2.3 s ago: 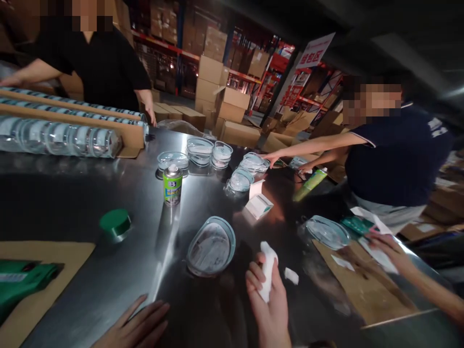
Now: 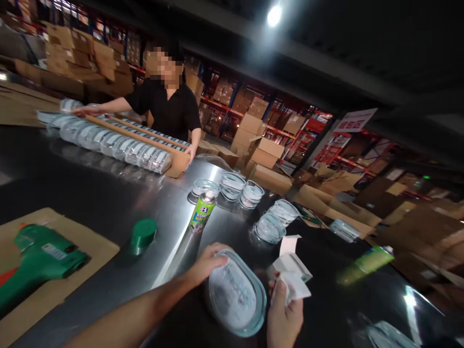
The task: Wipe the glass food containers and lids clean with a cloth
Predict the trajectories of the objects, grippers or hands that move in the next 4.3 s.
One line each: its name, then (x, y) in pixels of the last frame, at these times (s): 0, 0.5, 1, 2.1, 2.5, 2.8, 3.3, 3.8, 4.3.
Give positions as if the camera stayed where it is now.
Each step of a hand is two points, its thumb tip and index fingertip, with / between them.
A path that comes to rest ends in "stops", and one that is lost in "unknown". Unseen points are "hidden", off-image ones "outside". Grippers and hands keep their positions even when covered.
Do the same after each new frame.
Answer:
oval glass container with teal-rimmed lid: (236, 293) (226, 320) (226, 322) (229, 322) (230, 316) (238, 318) (234, 317) (233, 315) (233, 314)
white wiping cloth: (294, 286) (254, 286) (250, 284) (249, 282) (251, 277) (310, 299) outside outside outside
left hand: (230, 257)/(235, 256) (232, 261)/(230, 281) (235, 263)/(229, 282) (234, 268)/(231, 283) (233, 266)/(229, 282) (232, 267)/(231, 283) (228, 269)/(234, 278) (230, 267)/(236, 279) (229, 267)/(234, 275)
right hand: (281, 281)/(279, 278) (243, 293)/(245, 292) (242, 292)/(241, 291) (245, 290)/(242, 293) (245, 286)/(242, 276) (288, 290)/(291, 289) outside outside outside

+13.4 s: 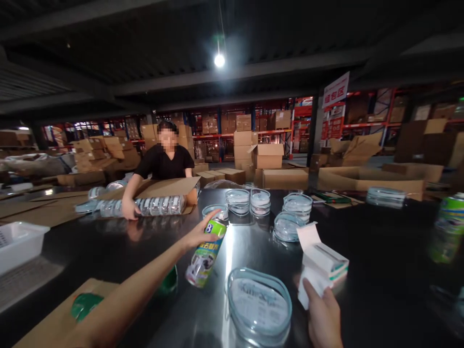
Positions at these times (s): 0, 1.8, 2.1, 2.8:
white wiping cloth: (313, 285) hidden hidden (284, 289)
green spray can: (207, 249) (212, 257) (210, 241) (208, 234)
left hand: (219, 236)/(219, 211) (222, 271)/(240, 235) (217, 238)/(203, 209) (245, 325)/(230, 255)

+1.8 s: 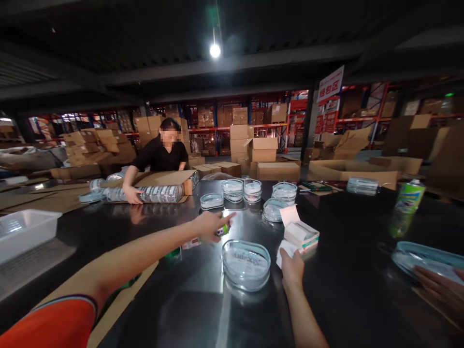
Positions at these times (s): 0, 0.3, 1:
green spray can: (210, 231) (208, 221) (207, 214)
left hand: (219, 240)/(233, 214) (215, 218)/(202, 194) (236, 277)/(225, 230)

